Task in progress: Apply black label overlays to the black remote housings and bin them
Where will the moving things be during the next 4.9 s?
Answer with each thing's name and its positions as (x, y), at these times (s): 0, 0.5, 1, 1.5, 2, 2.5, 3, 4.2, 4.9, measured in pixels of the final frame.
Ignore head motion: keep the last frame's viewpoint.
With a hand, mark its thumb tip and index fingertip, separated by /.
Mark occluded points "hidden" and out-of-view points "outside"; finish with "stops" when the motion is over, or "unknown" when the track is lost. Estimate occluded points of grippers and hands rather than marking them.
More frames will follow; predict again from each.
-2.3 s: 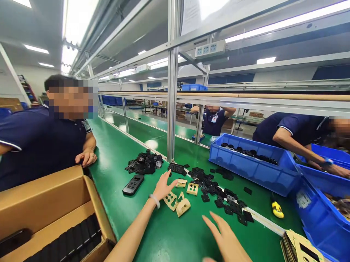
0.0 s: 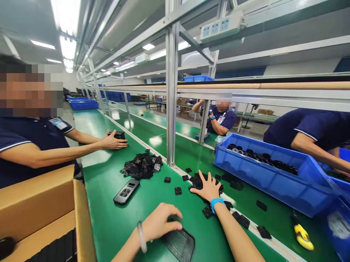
black ribbed back cover: (179, 244) (177, 234) stops
bunch of black button pads: (201, 183) (204, 188) (145, 164) hidden hidden hidden hidden hidden hidden
bunch of black button pads: hidden hidden hidden (226, 180) (216, 184) (217, 184) (217, 184) (209, 183) (205, 181)
blue bin of black parts: (271, 173) (271, 173) (271, 173) (271, 173) (271, 173) (264, 169) (259, 165) (262, 167) (262, 167)
left hand: (179, 225)/(181, 220) (174, 201)/(174, 188) (171, 196)/(171, 185) stops
right hand: (192, 191)/(200, 173) (206, 189)/(201, 187) (141, 167)/(144, 161) (170, 171)/(172, 161) (218, 175)/(223, 173) unknown

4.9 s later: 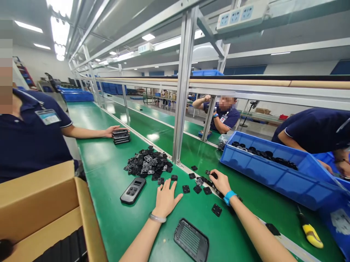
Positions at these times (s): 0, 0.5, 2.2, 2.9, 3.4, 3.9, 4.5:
bunch of black button pads: (212, 178) (198, 173) (183, 180) hidden hidden hidden hidden
bunch of black button pads: hidden hidden (243, 211) (243, 211) (227, 191) (220, 185) (207, 203)
left hand: (180, 193)/(176, 182) (180, 193)/(176, 182) (171, 187)/(171, 175) (173, 185)/(168, 171) unknown
right hand: (208, 176)/(209, 175) (194, 174)/(196, 174) (179, 186)/(180, 178) (204, 175)/(206, 173) (221, 193)/(239, 189) (217, 186)/(221, 185) (209, 208)/(208, 207)

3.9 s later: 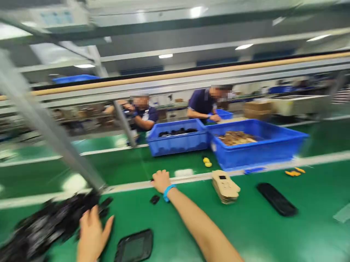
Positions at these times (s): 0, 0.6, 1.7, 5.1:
black ribbed back cover: (134, 247) (134, 247) (138, 257) (115, 200)
bunch of black button pads: (155, 180) (151, 204) hidden hidden
right hand: (150, 184)/(155, 180) (150, 208)/(150, 208) (114, 241)/(115, 237) unknown

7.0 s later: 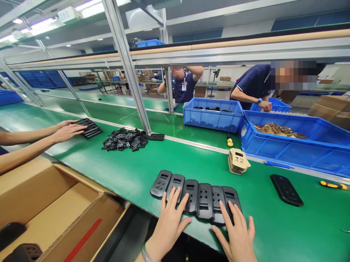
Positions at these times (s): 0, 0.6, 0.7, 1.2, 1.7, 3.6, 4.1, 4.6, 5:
black remote housing: (175, 188) (167, 183) stops
black remote housing: (190, 196) (185, 193) (182, 192) (178, 188) stops
black remote housing: (205, 202) (205, 195) (208, 196) (195, 202) (198, 194) (191, 190) stops
black remote housing: (218, 205) (212, 193) (216, 194) (205, 212) (215, 201) (206, 192) stops
left hand: (187, 215)/(191, 195) (188, 214)/(192, 196) (185, 212)/(187, 193) (196, 214)/(187, 198) (190, 203)/(189, 190) unknown
right hand: (215, 222)/(218, 201) (211, 202)/(211, 190) (220, 202)/(216, 189) (213, 209)/(215, 195) (217, 191)/(216, 183) (234, 157)/(229, 151) (171, 174)/(166, 173) (143, 143)/(146, 143) (141, 146)/(144, 147)

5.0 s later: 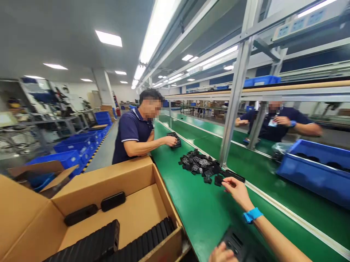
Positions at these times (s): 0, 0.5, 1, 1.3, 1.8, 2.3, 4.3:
black button pad: (218, 180) (212, 252) (218, 234) (238, 246) (261, 253) outside outside
black button pad: hidden (219, 181) (223, 187) (268, 239) (266, 237) outside hidden
right hand: (221, 182)/(222, 183) (218, 202)/(214, 198) (223, 188)/(225, 189) (267, 229)/(264, 232) (266, 235)/(267, 237) outside unknown

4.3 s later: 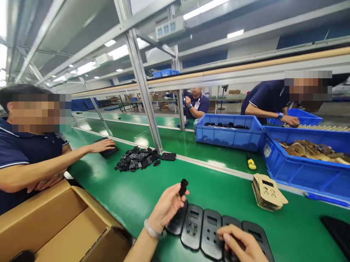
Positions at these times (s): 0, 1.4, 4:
left hand: (180, 185)/(183, 187) (217, 250)/(216, 221) (187, 182)/(188, 185)

